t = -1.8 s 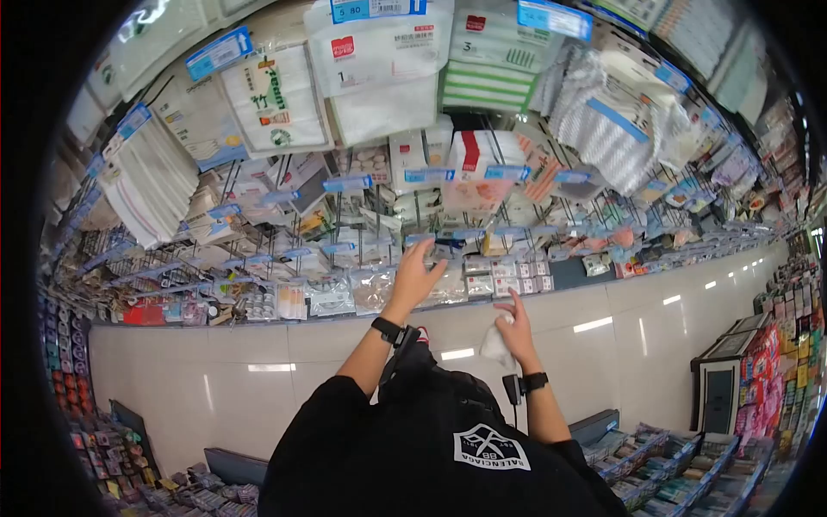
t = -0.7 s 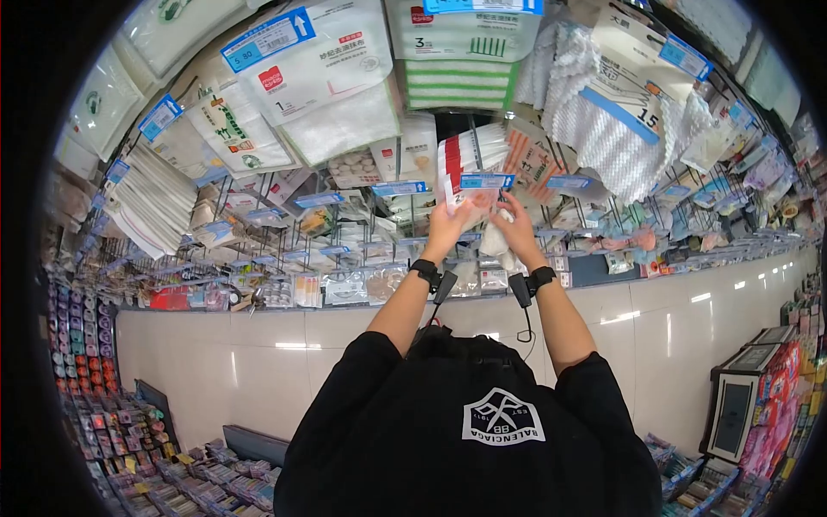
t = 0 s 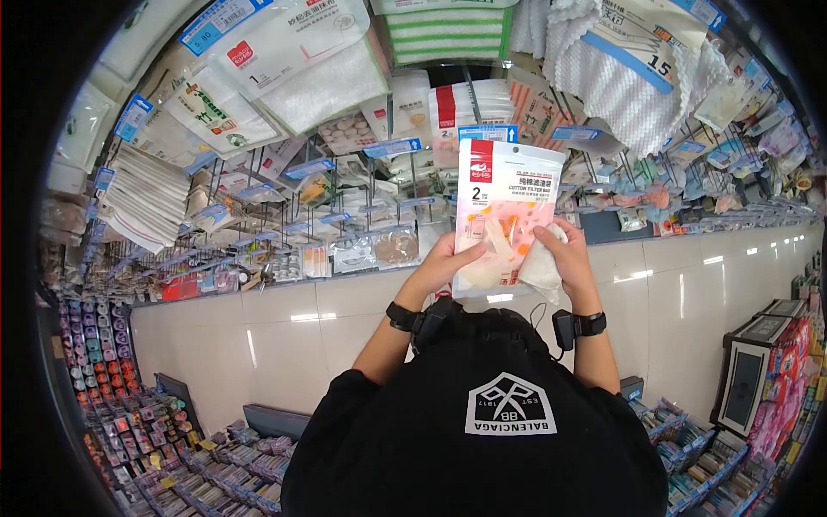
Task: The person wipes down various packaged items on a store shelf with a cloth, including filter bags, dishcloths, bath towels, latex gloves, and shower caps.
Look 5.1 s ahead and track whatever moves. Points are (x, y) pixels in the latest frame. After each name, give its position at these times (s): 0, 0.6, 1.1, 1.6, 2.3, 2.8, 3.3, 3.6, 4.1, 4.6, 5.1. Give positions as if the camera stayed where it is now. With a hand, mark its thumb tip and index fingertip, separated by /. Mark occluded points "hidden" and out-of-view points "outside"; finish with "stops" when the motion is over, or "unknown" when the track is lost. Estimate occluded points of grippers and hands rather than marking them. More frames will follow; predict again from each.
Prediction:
white wiping cloth: (540, 265) (516, 224) (484, 256) (549, 215) (501, 228) (553, 201) (595, 238) (592, 246) (550, 287) (565, 290) (587, 328)
pink and white cotton filter bag pack: (507, 215) (505, 211) (471, 174) (480, 189) (494, 190) (516, 223) (463, 198) (498, 219) (508, 232) (554, 236) (596, 264)
left hand: (480, 244)/(489, 233) (476, 237)/(498, 220) (452, 209)/(463, 187) (469, 222)/(476, 196) (461, 221)/(479, 197) (501, 251)/(516, 234) (415, 222)/(438, 202) (438, 228)/(459, 210) (512, 294)/(513, 232) (518, 265)/(534, 241) (556, 290)/(571, 267)
right hand: (538, 230)/(537, 222) (509, 246)/(510, 205) (501, 281)/(475, 257) (558, 243)/(553, 205) (518, 261)/(493, 232) (558, 232)/(556, 183) (602, 256)/(617, 225) (576, 258)/(576, 230) (550, 295)/(558, 273) (578, 314)/(572, 288) (595, 340)/(591, 320)

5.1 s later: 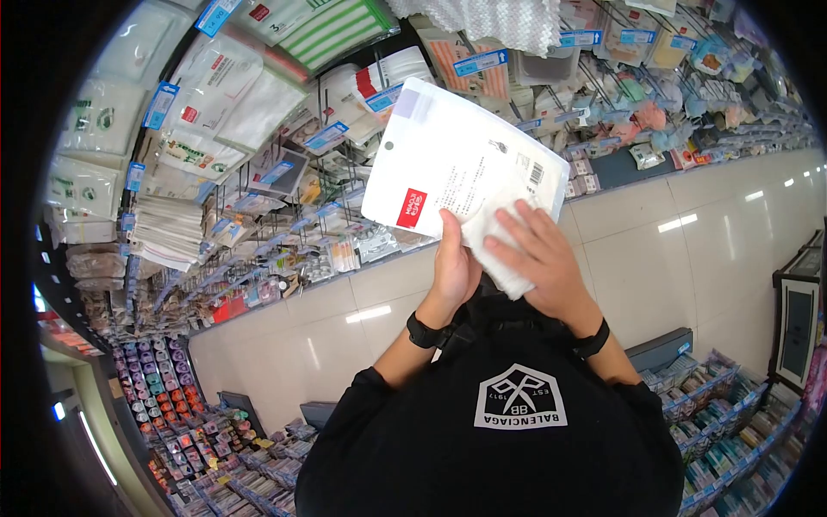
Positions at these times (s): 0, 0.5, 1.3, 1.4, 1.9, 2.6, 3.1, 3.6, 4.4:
white wiping cloth: (498, 246) (558, 198) (546, 189) (534, 195) (480, 253) (469, 205) (435, 196) (438, 191) (439, 124)
pink and white cotton filter bag pack: (463, 168) (509, 204) (507, 223) (507, 226) (468, 214) (410, 202) (405, 152) (445, 145) (420, 122)
left hand: (443, 210)/(475, 186) (511, 234)/(518, 210) (507, 234)/(519, 214) (509, 237)/(519, 218) (426, 217)/(452, 198) (373, 198)/(387, 183) (383, 174)/(385, 151) (413, 184)/(404, 144) (383, 114)/(384, 110)
right hand: (520, 261)/(494, 234) (567, 231)/(553, 181) (561, 231)/(545, 170) (549, 234)/(530, 176) (499, 258)/(465, 232) (489, 228)/(470, 191) (434, 187)/(428, 154) (433, 158)/(440, 156) (428, 101)/(431, 102)

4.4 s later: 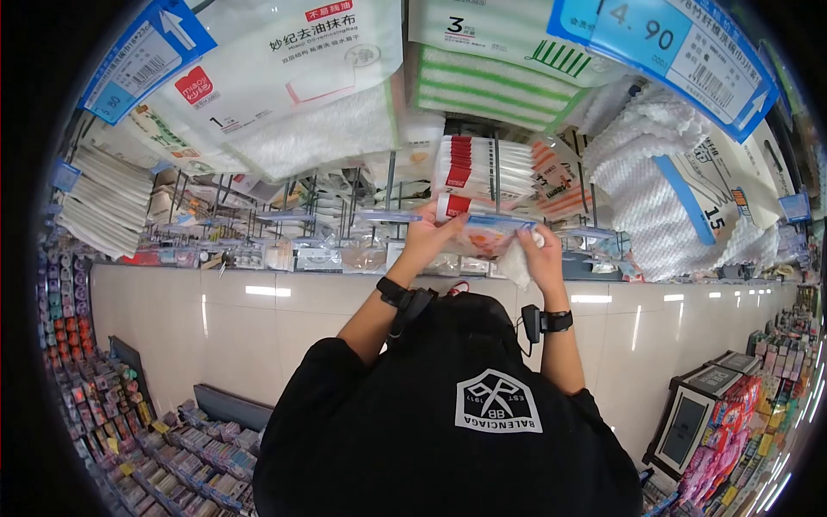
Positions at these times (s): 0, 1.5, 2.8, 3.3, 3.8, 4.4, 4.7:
white wiping cloth: (516, 262) (517, 287) (572, 247) (622, 293) (608, 312) (508, 413) (526, 424)
pink and white cotton filter bag pack: (485, 230) (474, 211) (475, 202) stops
orange striped dishcloth pack: (558, 181) (558, 181) (544, 190) (586, 284) (550, 321) (530, 385) (525, 404)
left hand: (465, 217)/(465, 208) (440, 210)/(433, 206) (556, 215)/(519, 179) (561, 267)/(558, 254) (531, 312)/(531, 302) (487, 382)/(522, 359) (478, 408)/(517, 379)
right hand: (519, 231)/(516, 226) (528, 255)/(531, 248) (586, 231)/(591, 218) (624, 262)/(622, 243) (622, 302)/(629, 290) (513, 428)/(506, 414) (536, 431)/(524, 428)

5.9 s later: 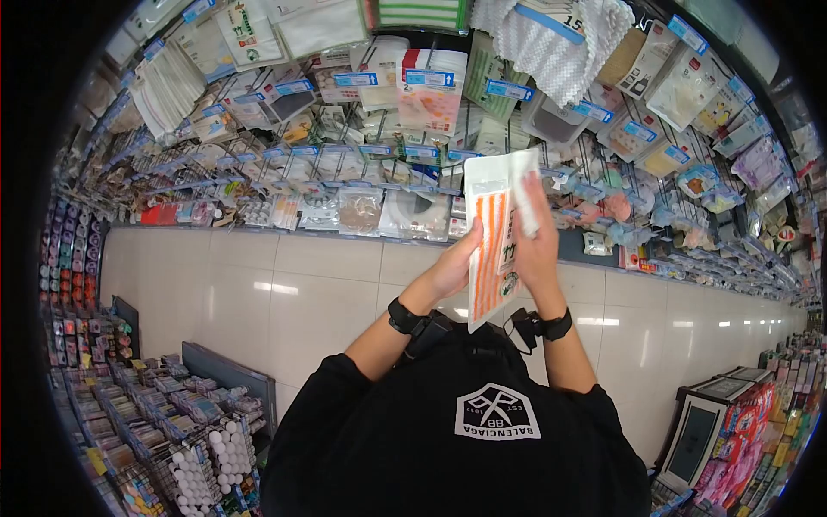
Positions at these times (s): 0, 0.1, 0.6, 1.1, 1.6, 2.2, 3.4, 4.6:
white wiping cloth: (525, 196) (496, 205) (553, 211) (556, 235) (471, 220) (484, 170) (445, 250) (557, 305)
orange striped dishcloth pack: (494, 239) (497, 234) (474, 210) (472, 198) (463, 157) (456, 210) (438, 169) (560, 266)
left hand: (475, 217)/(505, 215) (471, 214)/(501, 209) (417, 193)/(450, 182) (415, 177)/(431, 167) (449, 204)/(479, 190) (438, 208)/(463, 192) (383, 197)/(436, 175) (513, 294)/(547, 265)
right hand: (517, 213)/(522, 178) (497, 229)/(491, 190) (545, 222)/(549, 204) (543, 235)/(533, 221) (479, 249)/(465, 220) (481, 196)/(477, 160) (464, 272)/(439, 244) (545, 338)/(555, 316)

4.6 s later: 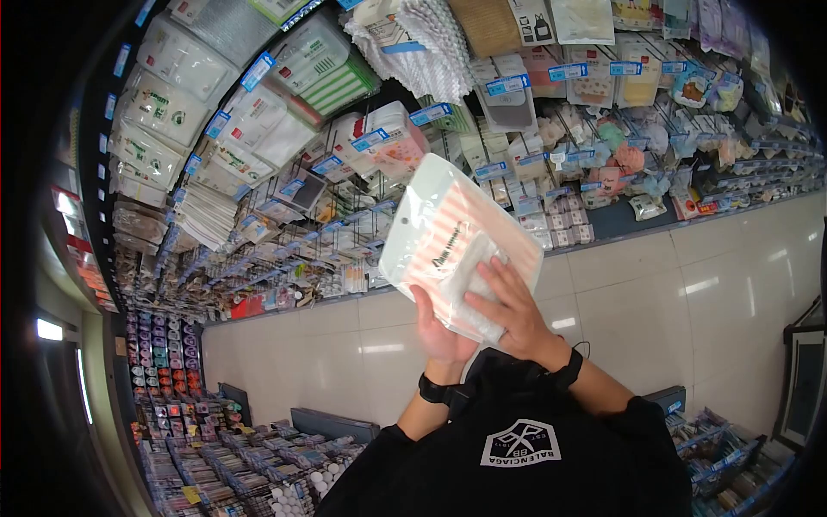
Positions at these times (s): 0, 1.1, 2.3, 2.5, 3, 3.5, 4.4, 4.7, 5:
white wiping cloth: (476, 284) (454, 273) (490, 169) (491, 156) (490, 154) (489, 152) (485, 145) (494, 160) (503, 177)
orange striped dishcloth pack: (460, 248) (391, 218) (435, 171) (447, 160) (462, 155) (446, 147) (438, 137) (432, 117) (431, 106)
left hand: (410, 287)/(451, 252) (361, 254)/(385, 233) (425, 175)/(420, 169) (435, 168)/(428, 162) (414, 124)/(403, 116) (413, 130)/(411, 117) (404, 137)/(404, 120) (402, 144)/(402, 123) (402, 149)/(403, 128)
right hand: (483, 320)/(466, 295) (464, 274)/(449, 267) (477, 176)/(478, 170) (474, 148)/(477, 149) (488, 143)/(496, 138) (484, 140)/(482, 137) (479, 118)/(482, 116) (467, 116)/(470, 112) (470, 116)/(473, 112)

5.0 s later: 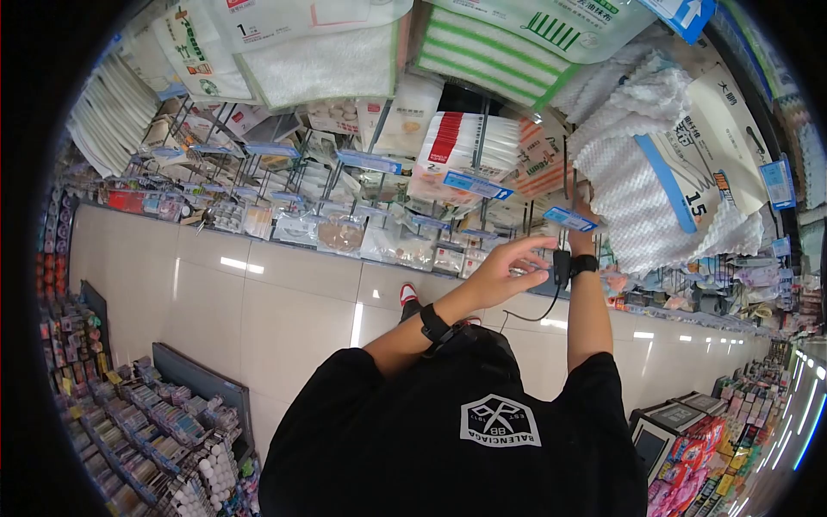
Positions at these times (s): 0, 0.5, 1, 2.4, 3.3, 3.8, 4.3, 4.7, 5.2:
white wiping cloth: (563, 306) (561, 349) (614, 374) (628, 288) (649, 367) (550, 441) (574, 456) (556, 470) (536, 446)
grey bath towel pack: (569, 182) (569, 182) (569, 182) (537, 253) (521, 313) (501, 304) (507, 338) (523, 353) (501, 309)
left hand: (543, 277)/(554, 238) (556, 293)/(562, 271) (560, 315)/(563, 297) (590, 247)/(585, 230) (592, 378)/(588, 360) (526, 422)/(552, 399) (521, 460)/(547, 437) (531, 456)/(546, 434) (501, 444)/(527, 414)
right hand: (566, 206)/(569, 199) (560, 332)/(563, 325) (621, 358)/(624, 352) (631, 263)/(627, 257) (631, 382)/(649, 370) (550, 455)/(540, 452) (565, 463)/(580, 453) (545, 477)/(555, 470) (543, 447)/(541, 436)

